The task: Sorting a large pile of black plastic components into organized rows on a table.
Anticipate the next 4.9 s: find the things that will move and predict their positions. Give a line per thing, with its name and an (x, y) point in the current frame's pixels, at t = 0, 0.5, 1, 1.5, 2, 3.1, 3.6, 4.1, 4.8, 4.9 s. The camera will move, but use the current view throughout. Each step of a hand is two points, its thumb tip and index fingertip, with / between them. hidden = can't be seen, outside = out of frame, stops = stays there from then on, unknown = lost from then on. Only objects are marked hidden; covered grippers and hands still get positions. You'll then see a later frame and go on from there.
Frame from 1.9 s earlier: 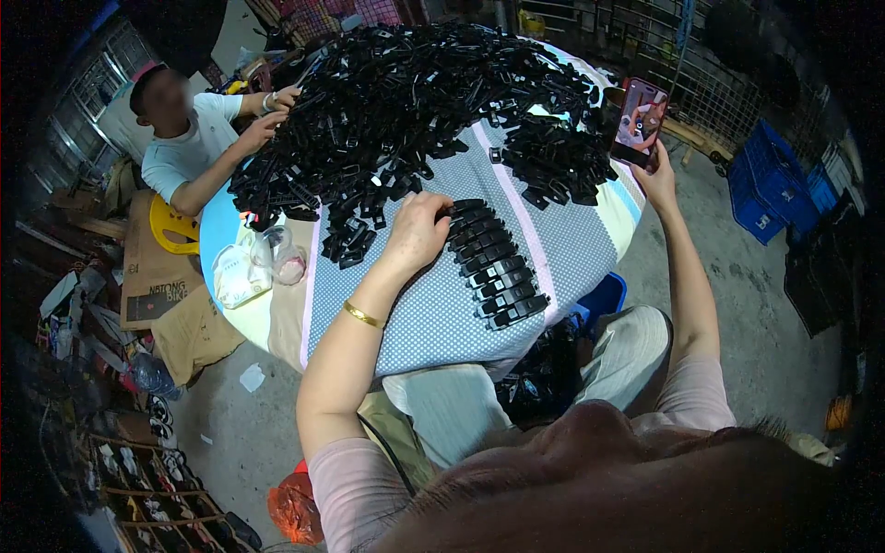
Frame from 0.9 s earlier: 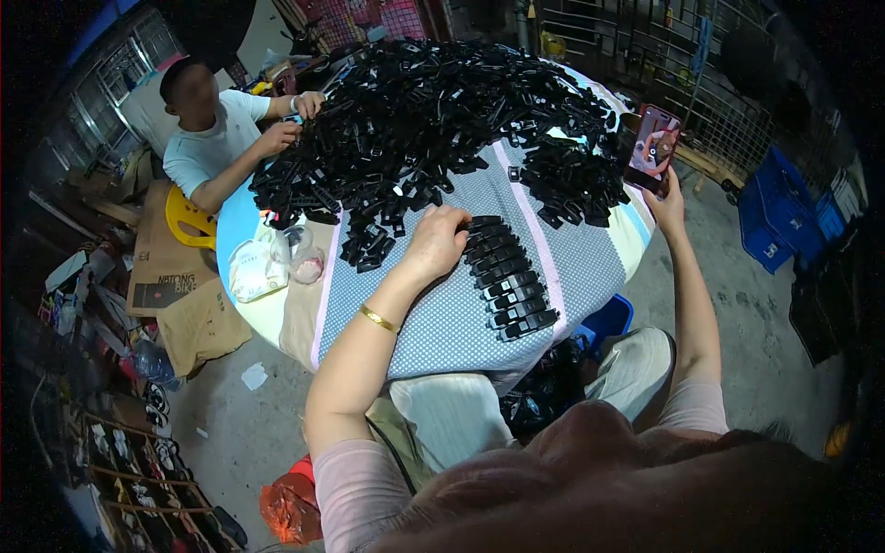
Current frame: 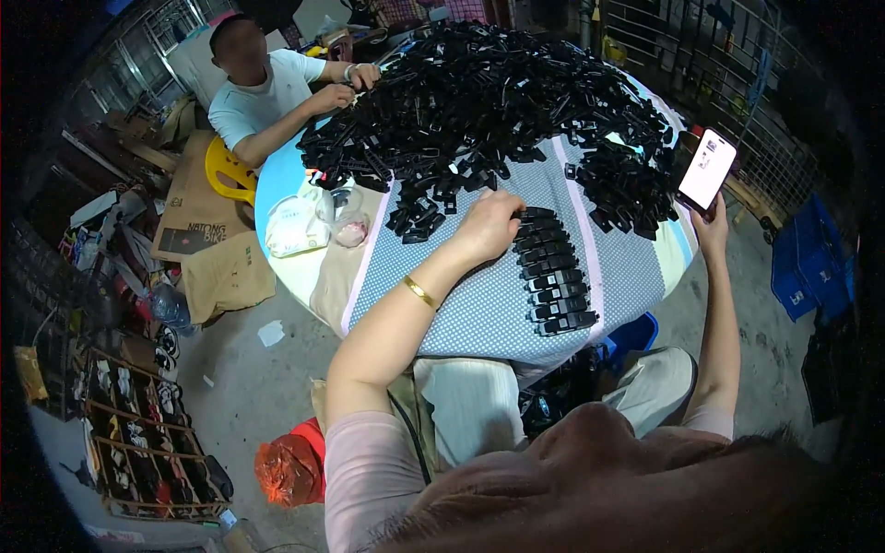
smartphone in red case: (705, 171) (708, 176) (705, 175) (704, 173) (706, 173) (718, 176) (704, 230) (673, 199) (680, 217) (676, 210)
left hand: (514, 222)/(518, 211) (518, 224)/(525, 212) (512, 223)/(517, 209) (513, 223)/(517, 209) (514, 223)/(519, 210) (518, 223)/(522, 211) (516, 222)/(520, 208) (519, 223)/(523, 211) (555, 243)/(551, 210) (560, 250)/(557, 218)
right hand: (692, 210)/(713, 190) (694, 214)/(715, 192) (688, 211)/(712, 191) (693, 204)/(711, 190) (687, 196)/(719, 185) (686, 180)/(733, 188) (692, 246)/(727, 216) (666, 219)/(693, 184) (666, 237)/(695, 199) (663, 230)/(692, 194)

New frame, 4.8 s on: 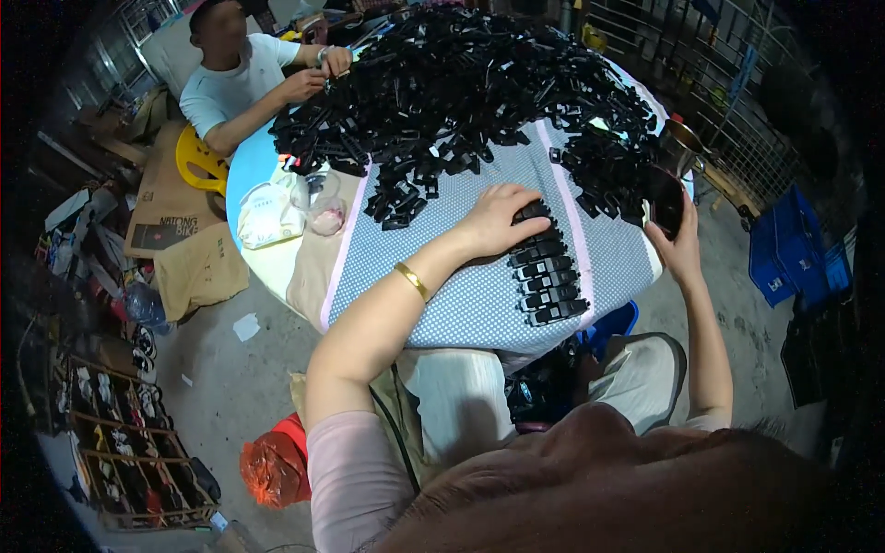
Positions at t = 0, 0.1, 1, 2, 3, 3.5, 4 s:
pile of black plastic parts: (456, 97) (456, 97) (456, 97) (479, 85) (491, 85) (475, 91) (483, 94)
left hand: (540, 226)/(535, 192) (546, 233)/(542, 201) (496, 187)/(484, 171) (554, 150)/(545, 130) (486, 113)/(475, 94) (480, 147)/(468, 131) (493, 184)/(480, 155)
right hand: (651, 221)/(681, 185) (647, 214)/(677, 180) (540, 292)/(534, 234) (555, 271)/(553, 236) (511, 178)/(527, 137) (470, 113)/(492, 102) (572, 213)/(589, 160)

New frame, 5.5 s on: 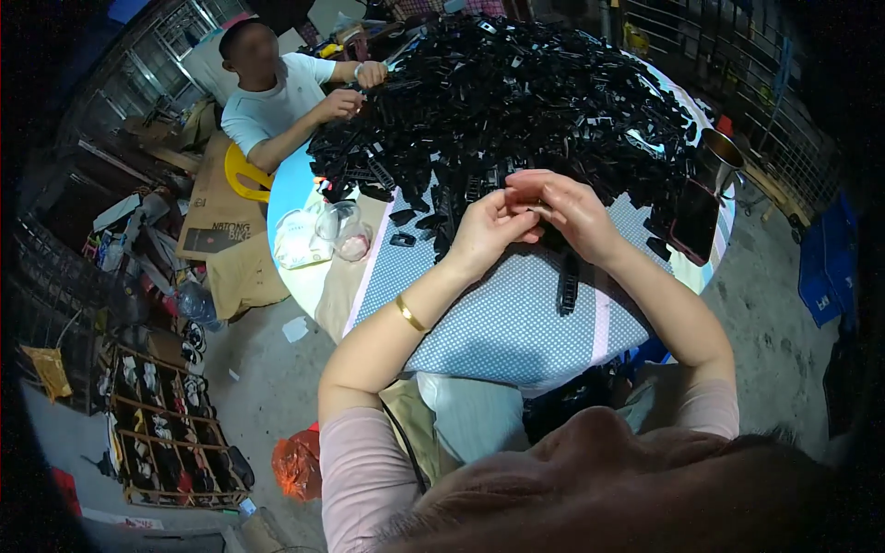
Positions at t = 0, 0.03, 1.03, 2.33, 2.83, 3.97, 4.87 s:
black plastic buckle: (567, 286) (567, 286) (542, 306) (562, 290) (565, 288) (565, 308) (565, 308)
small black plastic cap: hidden hidden (605, 258) (588, 289) (585, 288) hidden hidden
left hand: (532, 218)/(530, 191) (532, 217)/(530, 194) (557, 300)/(569, 278) (541, 298)/(538, 280) (541, 298)/(538, 281) (485, 204)/(478, 178) (530, 271)/(520, 256)
right hand: (543, 186)/(512, 184) (543, 186)/(514, 182) (605, 276)/(603, 253) (592, 302)/(596, 282) (595, 303)/(597, 284) (565, 194)/(562, 178) (554, 225)/(544, 206)

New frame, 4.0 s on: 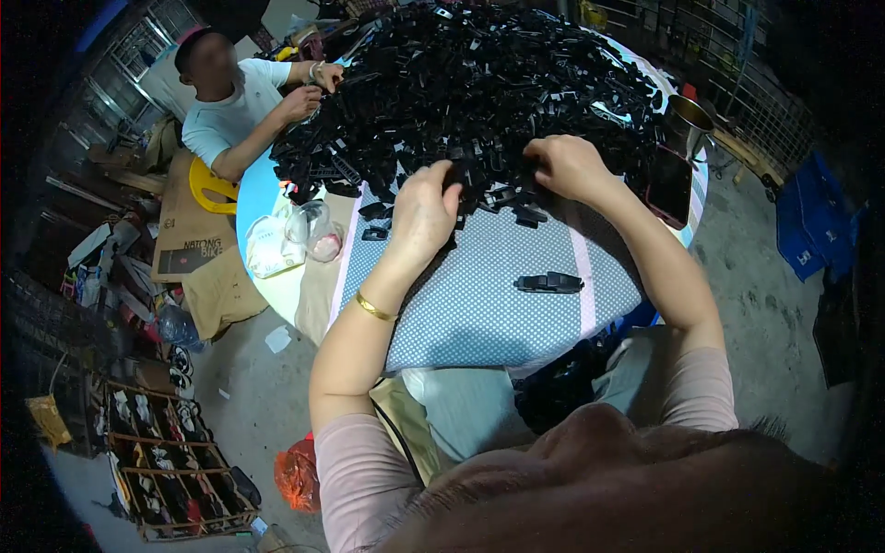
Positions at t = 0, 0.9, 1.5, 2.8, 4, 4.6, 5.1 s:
black plastic buckle: hidden (496, 236) (501, 227) (511, 233) (529, 267) stops
small black plastic cap: hidden hidden hidden hidden (531, 203) (522, 218) (526, 229)
left hand: (455, 187)/(447, 162) (508, 250)/(497, 236) (513, 243)/(505, 229) (505, 252)/(494, 238) (501, 240)/(506, 228) (506, 255)/(503, 235) (499, 249)/(490, 235)
right hand: (535, 170)/(531, 154) (528, 202)/(516, 184) (519, 166)/(510, 142) (527, 249)/(522, 228) (538, 219)/(536, 197) (535, 225)/(530, 207) (538, 240)/(534, 224)

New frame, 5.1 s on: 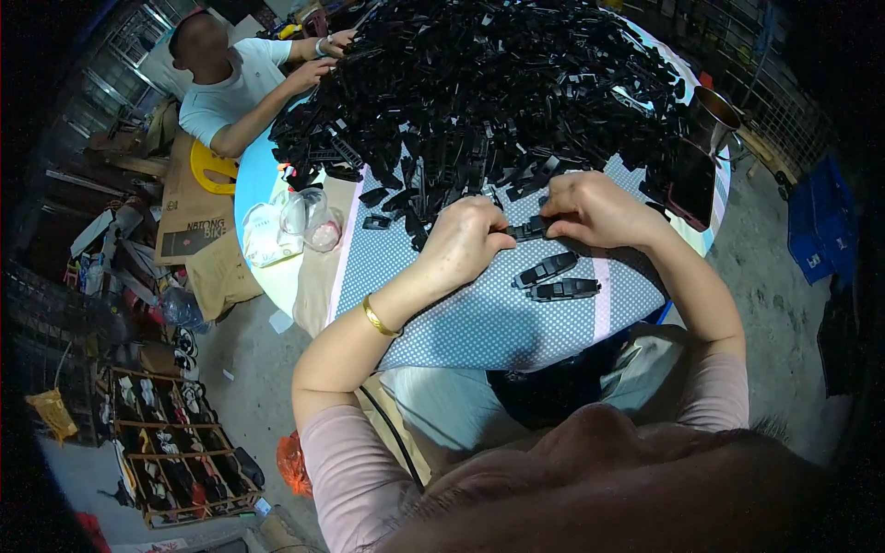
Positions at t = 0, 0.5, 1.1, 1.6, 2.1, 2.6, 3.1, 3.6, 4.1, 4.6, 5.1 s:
black plastic buckle: (527, 229) (522, 267) stops
black plastic buckle: hidden hidden (425, 161) (504, 213) (513, 224) (499, 192) (516, 223) (518, 221) (531, 257) stops
black plastic buckle: hidden hidden hidden hidden hidden hidden hidden hidden hidden (441, 188) (494, 208)
small black plastic cap: hidden hidden hidden (518, 179) (522, 208) (527, 205) (531, 201) (532, 215) hidden hidden hidden
left hand: (509, 244)/(500, 229) (465, 179)/(448, 146) (428, 158)/(419, 142) (493, 206)/(491, 194) (511, 232)/(507, 203) (501, 201)/(487, 152) (513, 229)/(504, 211) (505, 237)/(496, 220) (481, 208)/(468, 192) (443, 193)/(436, 178) (480, 217)/(484, 194)
right hand: (551, 237)/(547, 219) (534, 226)/(531, 210) (527, 206)/(516, 189) (533, 186)/(525, 167) (536, 214)/(530, 198) (516, 193)/(514, 192) (546, 212)/(541, 193) (543, 229)/(540, 212) (528, 225)/(520, 207) (510, 210)/(506, 196) (542, 204)/(527, 177)

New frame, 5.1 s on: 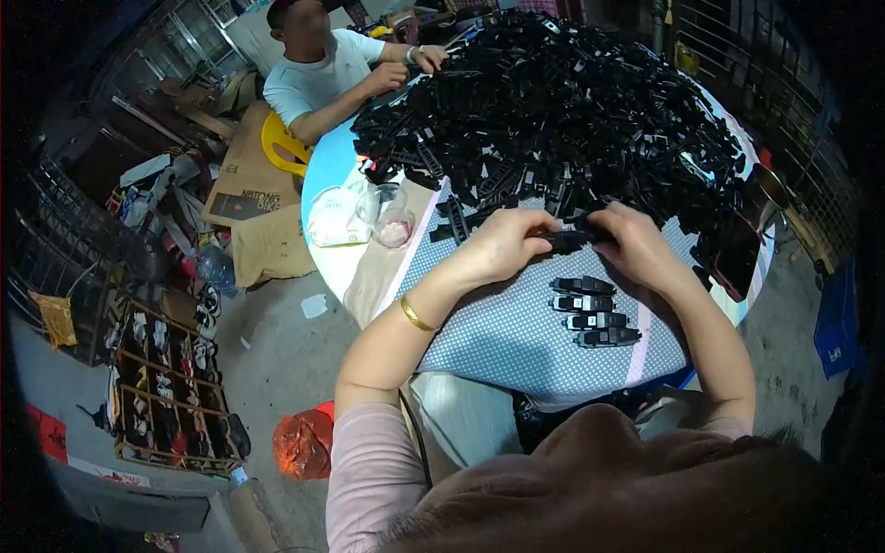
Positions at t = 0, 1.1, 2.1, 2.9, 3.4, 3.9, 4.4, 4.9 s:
black plastic buckle: (564, 239) (578, 250) (590, 282) stops
left hand: (546, 247)/(553, 227) (557, 260)/(551, 243) (519, 210)/(520, 202) unknown
right hand: (601, 248)/(593, 220) (601, 261)/(596, 237) (567, 249)/(562, 231) (572, 252)/(570, 242) (572, 254)/(568, 242) (579, 253)/(575, 242) (574, 256)/(572, 243) (573, 260)/(573, 246)

